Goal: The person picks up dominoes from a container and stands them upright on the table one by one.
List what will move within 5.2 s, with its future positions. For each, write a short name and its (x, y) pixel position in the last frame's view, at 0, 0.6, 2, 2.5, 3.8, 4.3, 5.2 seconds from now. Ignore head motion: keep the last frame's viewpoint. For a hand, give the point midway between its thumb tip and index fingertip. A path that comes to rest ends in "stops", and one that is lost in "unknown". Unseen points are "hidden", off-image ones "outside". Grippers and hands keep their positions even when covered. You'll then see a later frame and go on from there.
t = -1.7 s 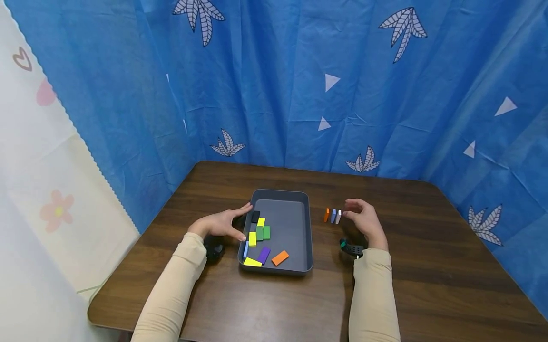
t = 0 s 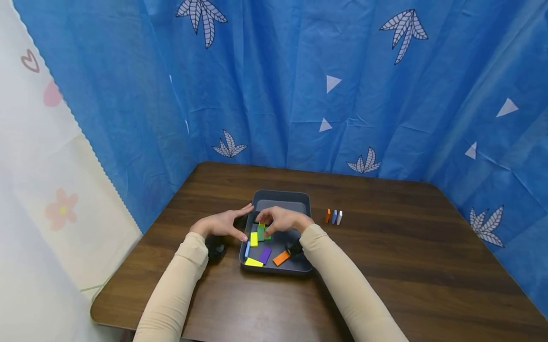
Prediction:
dark green domino: (260, 234) (261, 233) (262, 234) (270, 226) (320, 200) (339, 198) (351, 213)
right hand: (258, 231) (257, 237) (259, 230) (267, 220) (317, 194) (340, 192) (352, 203)

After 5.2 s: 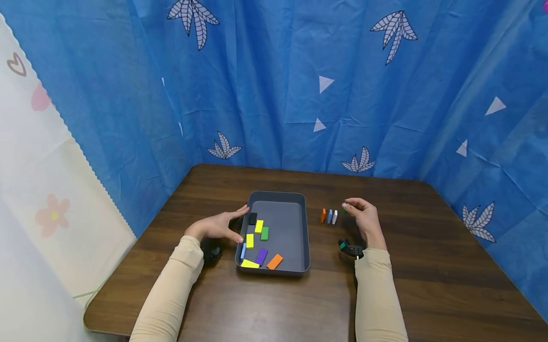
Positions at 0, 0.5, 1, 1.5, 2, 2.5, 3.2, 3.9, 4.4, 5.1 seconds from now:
green domino: (265, 233) (265, 233) (265, 233) (265, 233) (265, 233) (265, 233) (265, 233) (265, 233) (267, 235) (270, 222)
right hand: (346, 202) (344, 207) (340, 210) (340, 212) (340, 211) (341, 198) (267, 209) (264, 233) (264, 237) (268, 224)

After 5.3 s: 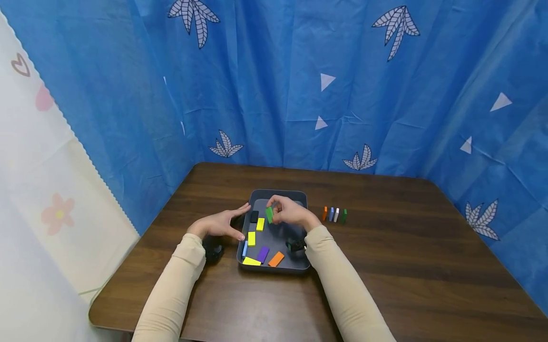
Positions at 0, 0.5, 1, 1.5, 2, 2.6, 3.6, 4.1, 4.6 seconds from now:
green domino: (270, 215) (274, 212) (286, 204) (320, 193) (341, 194) (355, 203) (352, 215) stops
right hand: (268, 216) (272, 212) (282, 206) (318, 192) (340, 192) (353, 203) (352, 215) stops

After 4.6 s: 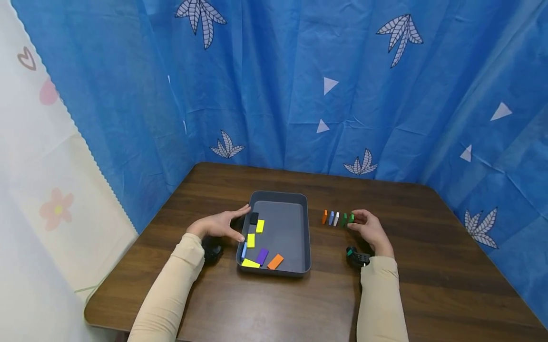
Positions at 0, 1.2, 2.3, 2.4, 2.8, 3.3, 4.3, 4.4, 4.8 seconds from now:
yellow domino: (260, 226) (260, 226) (260, 226) (260, 226) (261, 226) (262, 225) (265, 204) (267, 204) (276, 202)
right hand: (352, 220) (291, 197) (258, 223) (258, 224) (257, 228) (259, 228) (262, 206) (263, 204) (273, 201)

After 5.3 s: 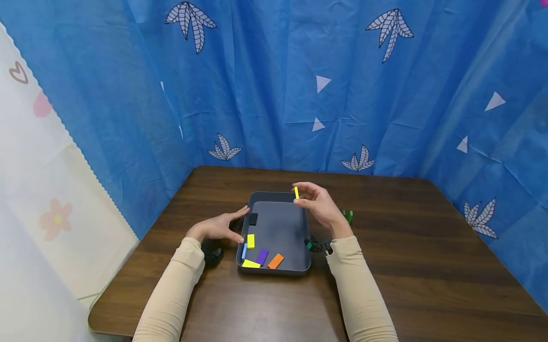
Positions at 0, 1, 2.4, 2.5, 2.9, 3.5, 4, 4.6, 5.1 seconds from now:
yellow domino: (296, 194) (342, 189) (362, 207) (361, 209) (359, 214) (357, 218) stops
right hand: (293, 194) (342, 184) (362, 205) (362, 206) (360, 211) (358, 215) (357, 217) (358, 216) (362, 213)

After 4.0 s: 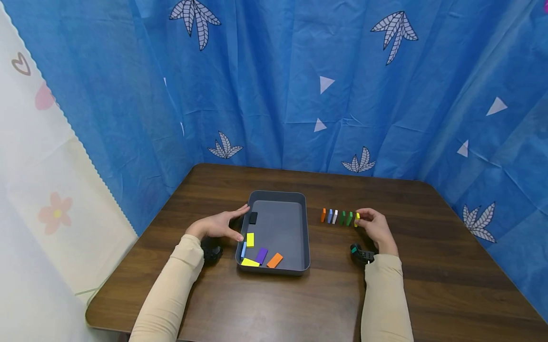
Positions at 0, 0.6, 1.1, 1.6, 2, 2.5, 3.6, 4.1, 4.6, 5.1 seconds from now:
right hand: (358, 218) (358, 217) (362, 215) (366, 194) (349, 184) (312, 180) (261, 203) (253, 212) (252, 217) (250, 219)

